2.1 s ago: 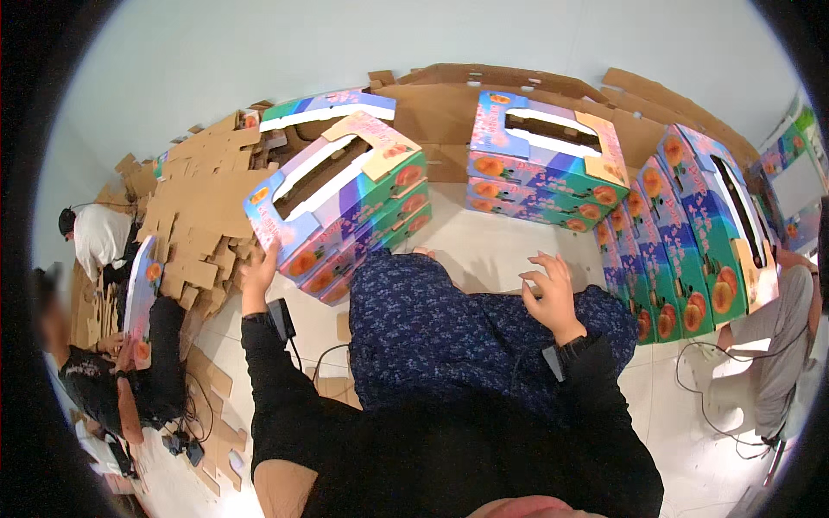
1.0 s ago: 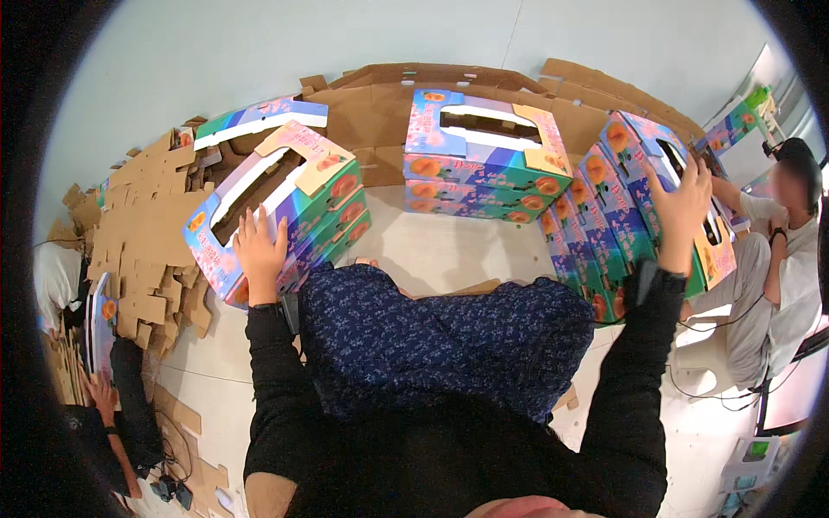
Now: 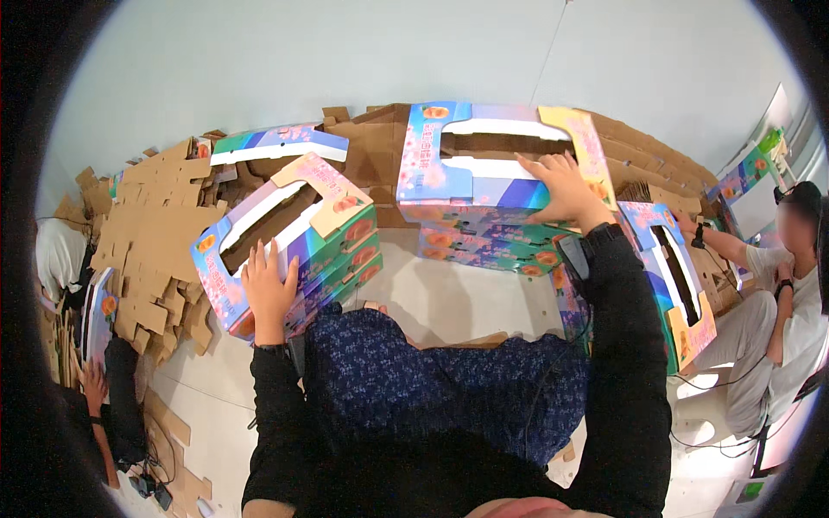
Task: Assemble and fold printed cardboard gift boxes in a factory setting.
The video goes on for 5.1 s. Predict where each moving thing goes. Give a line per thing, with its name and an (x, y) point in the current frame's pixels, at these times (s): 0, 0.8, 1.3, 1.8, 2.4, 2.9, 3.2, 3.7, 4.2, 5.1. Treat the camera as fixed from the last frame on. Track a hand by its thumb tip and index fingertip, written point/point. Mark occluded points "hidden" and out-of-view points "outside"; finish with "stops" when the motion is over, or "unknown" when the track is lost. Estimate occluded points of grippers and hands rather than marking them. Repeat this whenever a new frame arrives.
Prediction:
colorful peach-print gift box: (503, 158) (503, 164) (515, 165) (515, 162) (521, 159) (633, 185) (670, 265) (662, 275) (660, 287) (660, 287)
right hand: (535, 220)/(520, 157) (529, 226)/(526, 166) (543, 223)/(537, 165) (527, 215)/(537, 161) (540, 219)/(543, 160) (629, 248)/(657, 194) (653, 303)/(688, 269) (643, 315)/(678, 283) (633, 291)/(676, 252) (468, 348)/(474, 331)

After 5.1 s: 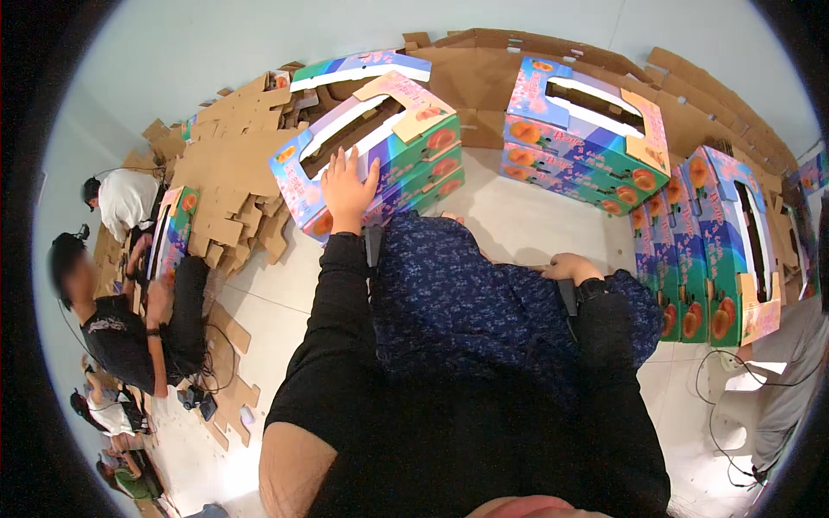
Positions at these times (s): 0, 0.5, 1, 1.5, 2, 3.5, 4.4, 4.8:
colorful peach-print gift box: (363, 145) (363, 145) (363, 145) (362, 140) (351, 121) (580, 110) (601, 95) (597, 94)
left hand: (375, 164)/(352, 149) (371, 165)/(348, 151) (382, 169)/(344, 145) (375, 178)/(343, 141) (370, 170)/(340, 129) (482, 244)/(472, 243) (491, 255)/(485, 246) (494, 256)/(486, 248)
right hand: (539, 276)/(548, 260) (529, 275)/(539, 267) (524, 266)/(544, 264) (526, 265)/(544, 264) (524, 268)/(536, 266) (573, 139)/(546, 101) (588, 127)/(594, 84) (534, 269)/(539, 256)

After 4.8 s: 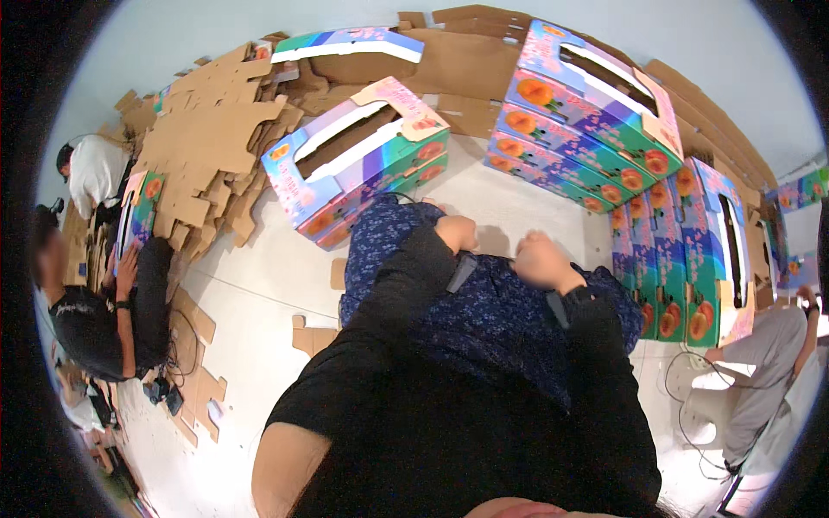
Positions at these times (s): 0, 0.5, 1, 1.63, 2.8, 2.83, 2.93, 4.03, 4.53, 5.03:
colorful peach-print gift box: (136, 220) (136, 220) (136, 220) (136, 220) (136, 220) (136, 220) (136, 220) (228, 323) (227, 312) (170, 226)
left hand: (474, 246)/(465, 237) (486, 254)/(481, 242) (435, 155)/(411, 130) (427, 156)/(409, 144) (376, 147)/(356, 146) (376, 147)/(356, 146) (374, 147)/(357, 146) (254, 285)/(237, 296) (255, 290)/(246, 315) (267, 258)/(228, 273)
right hand: (516, 262)/(522, 249) (497, 293)/(511, 289) (487, 311)/(498, 308) (489, 312)/(498, 310) (485, 307)/(495, 303) (485, 307)/(494, 303) (484, 306)/(493, 302) (485, 299)/(498, 302) (485, 298)/(497, 301) (487, 292)/(495, 289)

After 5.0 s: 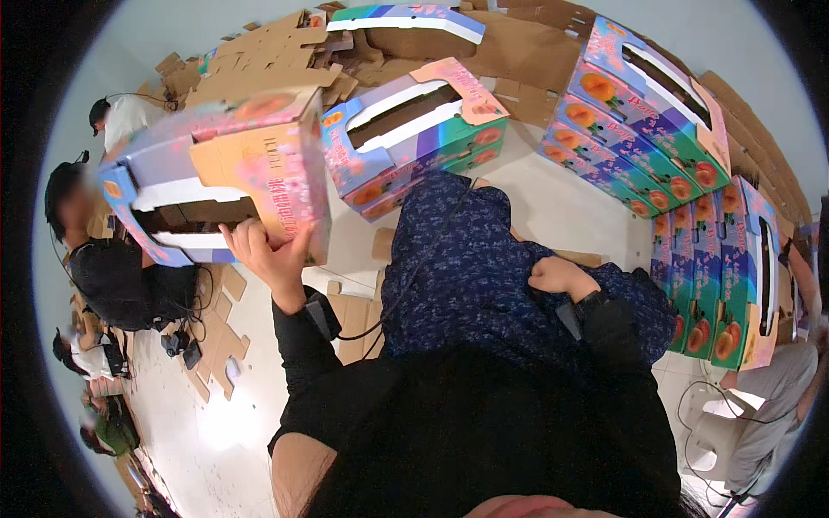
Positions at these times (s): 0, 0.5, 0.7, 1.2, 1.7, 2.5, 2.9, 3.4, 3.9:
colorful peach-print gift box: (214, 179) (499, 140) (555, 147) (647, 153) (776, 252) (754, 272) (750, 264) stops
left hand: (313, 220)/(270, 231) (516, 263)/(446, 220) (561, 285)/(532, 232) (624, 312)/(655, 260) (512, 209)/(521, 155) (396, 165)/(372, 131) (395, 165)/(370, 136) (405, 168)/(376, 138) (398, 187)/(376, 144)
right hand: (527, 280)/(536, 278) (457, 298)/(536, 208) (484, 304)/(530, 242) (608, 290)/(603, 240) (743, 388)/(750, 342) (756, 358)/(742, 332) (747, 357)/(744, 364) (590, 275)/(605, 274) (544, 292)/(564, 299)

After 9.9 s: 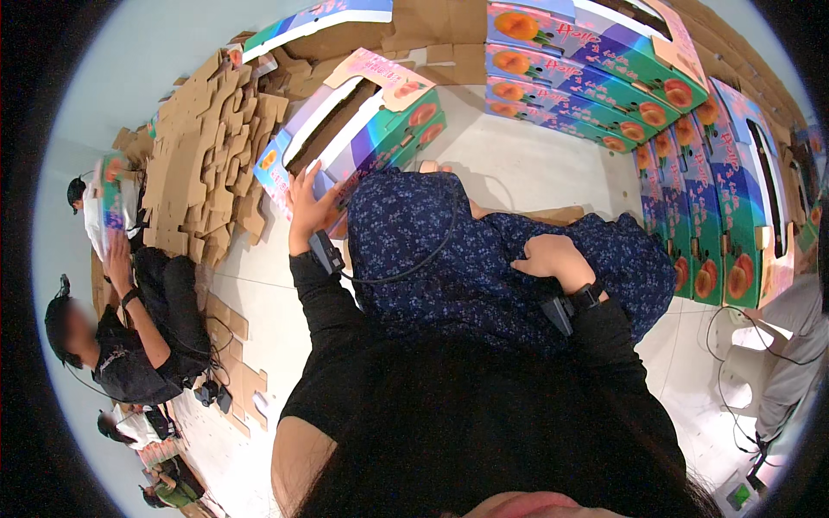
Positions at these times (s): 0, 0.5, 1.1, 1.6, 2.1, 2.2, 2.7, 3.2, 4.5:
colorful peach-print gift box: (345, 133) (345, 133) (341, 126) (301, 97) (490, 121) (498, 134) (479, 146) (539, 150) (750, 194)
right hand: (515, 267)/(534, 263) (514, 268)/(534, 263) (514, 263)/(531, 255) (512, 257)/(529, 247) (590, 257)/(576, 228) (601, 272)/(580, 252) (587, 277)/(575, 242) (714, 317)/(689, 233) (775, 286)/(768, 264)

